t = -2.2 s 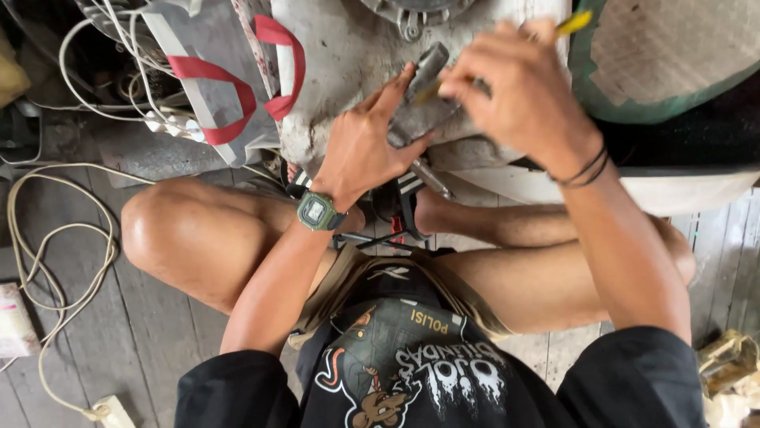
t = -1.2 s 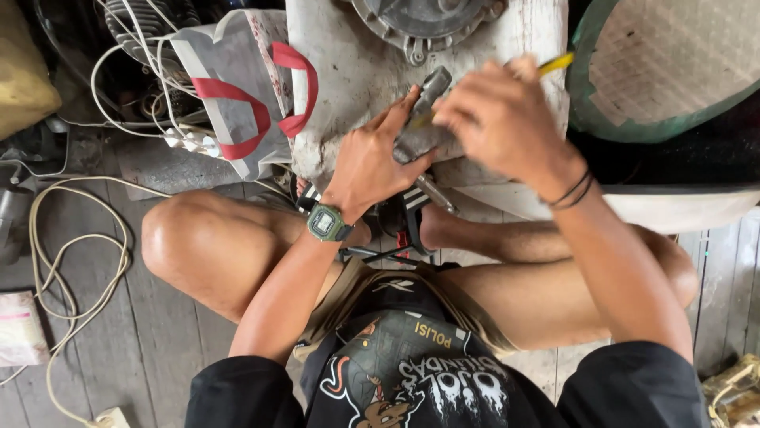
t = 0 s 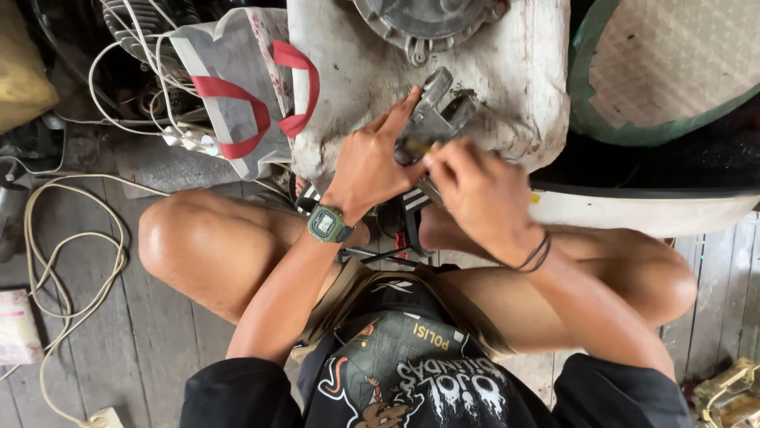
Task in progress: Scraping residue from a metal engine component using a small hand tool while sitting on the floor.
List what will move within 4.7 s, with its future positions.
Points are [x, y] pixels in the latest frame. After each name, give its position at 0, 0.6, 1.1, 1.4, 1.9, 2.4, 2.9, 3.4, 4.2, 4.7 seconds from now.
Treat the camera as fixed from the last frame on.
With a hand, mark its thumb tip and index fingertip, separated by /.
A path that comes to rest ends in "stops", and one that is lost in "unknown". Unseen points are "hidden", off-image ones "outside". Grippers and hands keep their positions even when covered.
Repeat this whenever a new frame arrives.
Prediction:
yellow-handled small brush: [435, 156] [475, 143] [477, 150] [509, 96] [505, 80] [485, 99] [478, 110] [475, 115] [470, 117] [479, 116]
left hand: [432, 157]/[418, 83] [429, 152]/[410, 96] [427, 153]/[412, 99] [430, 153]/[409, 95] [429, 152]/[411, 95] [428, 154]/[415, 98] [430, 155]/[415, 99] [433, 157]/[419, 102] stops
right hand: [431, 154]/[442, 164] [448, 130]/[459, 136] [447, 130]/[453, 138] [454, 106]/[460, 114] [449, 95]/[458, 110] [431, 117]/[444, 124] [427, 128]/[437, 137] [427, 134]/[438, 144] [424, 137]/[434, 150] [431, 136]/[440, 148]

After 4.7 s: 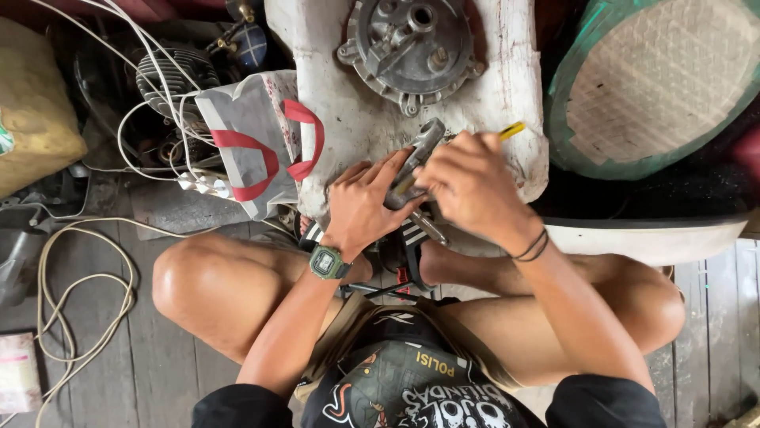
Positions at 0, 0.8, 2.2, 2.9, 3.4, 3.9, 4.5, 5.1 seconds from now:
yellow-handled small brush: [461, 157] [478, 143] [489, 140] [457, 163] [464, 157] [485, 142] [478, 150] [464, 162]
right hand: [420, 175]/[428, 185] [435, 160]/[440, 169] [442, 155]/[453, 165] [418, 180]/[428, 189] [427, 174]/[434, 182] [434, 158]/[451, 162] [435, 165]/[442, 172] [428, 179]/[432, 187]

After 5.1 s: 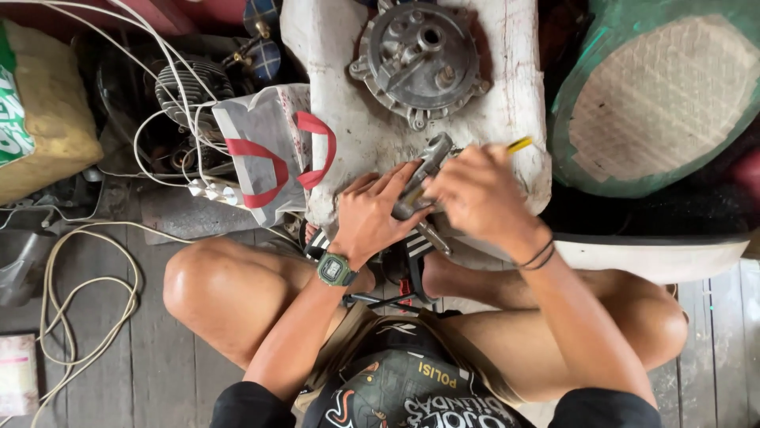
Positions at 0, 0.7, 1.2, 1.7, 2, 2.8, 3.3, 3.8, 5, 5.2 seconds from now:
yellow-handled small brush: [468, 171] [471, 165] [457, 178] [482, 160] [475, 166] [489, 155] [457, 182] [467, 171] [441, 207] [459, 196]
right hand: [433, 186]/[436, 194] [437, 181]/[440, 187] [419, 193]/[427, 203] [440, 175]/[445, 182] [438, 182]/[444, 188] [444, 170]/[457, 176] [424, 195]/[431, 209] [432, 185]/[437, 193] [432, 203]/[437, 207] [449, 191]/[454, 195]

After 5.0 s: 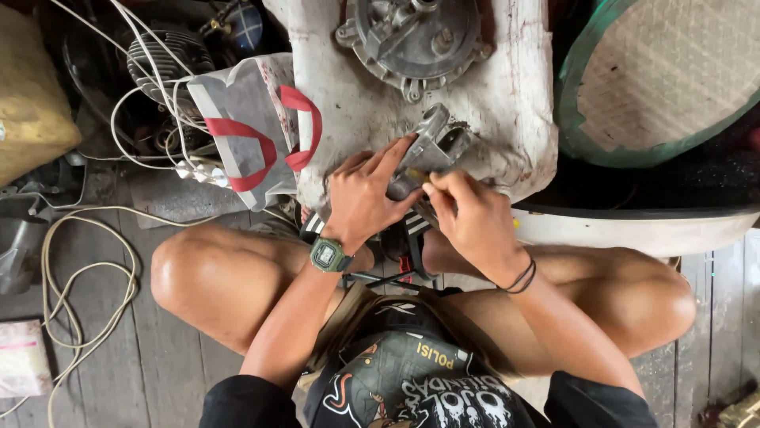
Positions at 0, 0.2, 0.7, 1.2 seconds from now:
yellow-handled small brush: [439, 188] [458, 176] [485, 186] [486, 172]
right hand: [430, 184]/[435, 188] [447, 171]/[453, 175] [489, 193]/[479, 178] [496, 190]/[488, 171]

